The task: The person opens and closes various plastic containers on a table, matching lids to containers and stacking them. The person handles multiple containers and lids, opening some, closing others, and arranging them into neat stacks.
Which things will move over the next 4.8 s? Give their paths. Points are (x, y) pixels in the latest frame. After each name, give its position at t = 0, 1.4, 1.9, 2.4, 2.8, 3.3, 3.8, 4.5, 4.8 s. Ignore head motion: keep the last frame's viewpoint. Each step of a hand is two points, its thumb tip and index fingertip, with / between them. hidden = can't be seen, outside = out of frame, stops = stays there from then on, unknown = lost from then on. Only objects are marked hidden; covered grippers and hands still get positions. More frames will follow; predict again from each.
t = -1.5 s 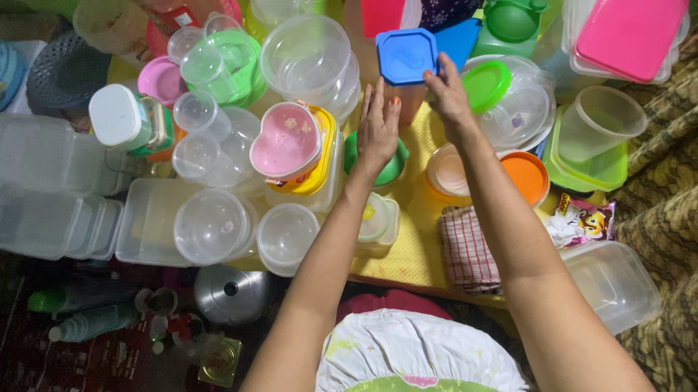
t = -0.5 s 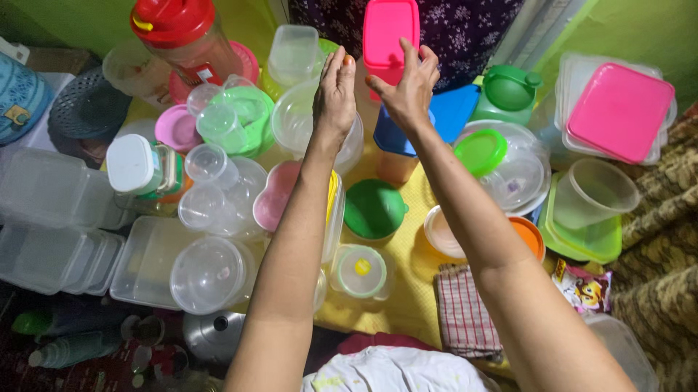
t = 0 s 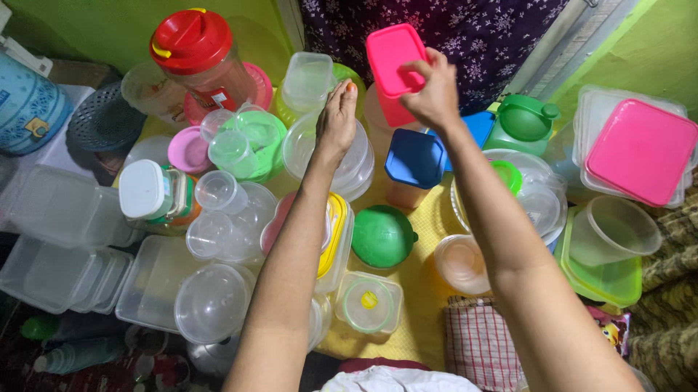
red rectangular container with pink lid: (397, 70) (383, 110) stops
clear round plastic bowl: (318, 146) (312, 150) (320, 143) (323, 135) (397, 204) (383, 250) (373, 250) stops
pink heart-shaped container: (281, 221) (281, 221) (281, 221) (281, 221) (281, 221) (281, 221) (281, 221) (297, 214) (324, 161)
left hand: (350, 87)/(348, 79) (295, 167)/(288, 156) (291, 166)/(286, 152) (297, 173)/(288, 151) (346, 276)/(341, 240) (373, 314)/(370, 283) (327, 294)/(326, 271) (285, 245)/(263, 214) (308, 180)/(295, 151)
right hand: (407, 100)/(408, 68) (345, 172)/(343, 149) (358, 180)/(360, 153) (352, 190)/(356, 163) (423, 256)/(442, 243) (407, 283)/(428, 258) (406, 286)/(422, 267) (321, 238)/(329, 206) (343, 191)/(352, 163)

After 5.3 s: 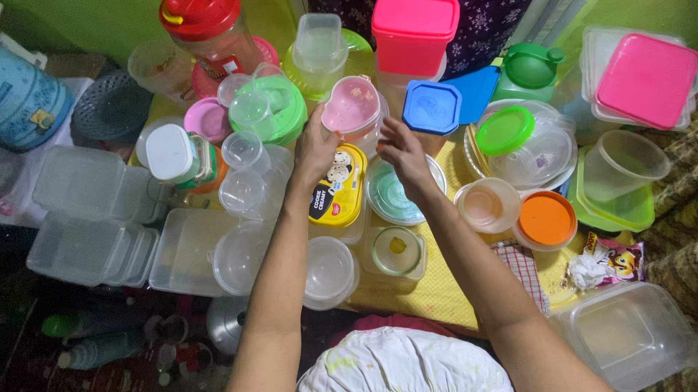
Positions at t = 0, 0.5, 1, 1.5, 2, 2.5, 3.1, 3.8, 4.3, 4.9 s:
yellow ice cream tub: (337, 186) (339, 183) (400, 179) (405, 180) (407, 181) (405, 186) (386, 199) stops
small clear plastic cup: (242, 193) (242, 193) (242, 193) (242, 193) (242, 193) (242, 193) (204, 190) (227, 202) (256, 190) (240, 187)
left hand: (338, 133)/(320, 104) (327, 186)/(309, 161) (385, 198)/(381, 172) (382, 198)/(375, 171) (369, 207)/(361, 180) (336, 214)/(333, 192) (218, 206)/(200, 188) (255, 209)/(229, 195) (282, 206)/(263, 181) (231, 167)/(232, 151)
right hand: (382, 150)/(385, 120) (362, 212)/(361, 179) (420, 198)/(427, 167) (423, 200)/(430, 171) (434, 204)/(447, 176) (415, 209)/(429, 179) (367, 224)/(373, 198) (326, 240)/(329, 213) (290, 235)/(281, 203) (269, 238)/(246, 205)

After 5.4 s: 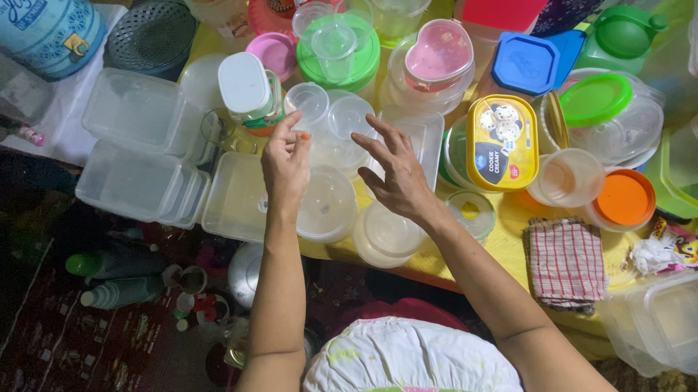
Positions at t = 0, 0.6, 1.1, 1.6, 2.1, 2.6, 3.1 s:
small container with white lid: (244, 84) (242, 83) (392, 139) (452, 149) (517, 75) (510, 59) (537, 52)
left hand: (307, 134)/(299, 116) (268, 97)/(230, 76) (393, 178)/(379, 134) (445, 187)/(429, 128) (485, 102)/(479, 64) (474, 79)/(481, 34) (417, 77)/(424, 33)
right hand: (361, 174)/(353, 136) (360, 174)/(354, 137) (426, 157)/(432, 115) (476, 154)/(480, 120) (535, 93)/(554, 58) (520, 82)/(541, 47) (496, 77)/(530, 24)

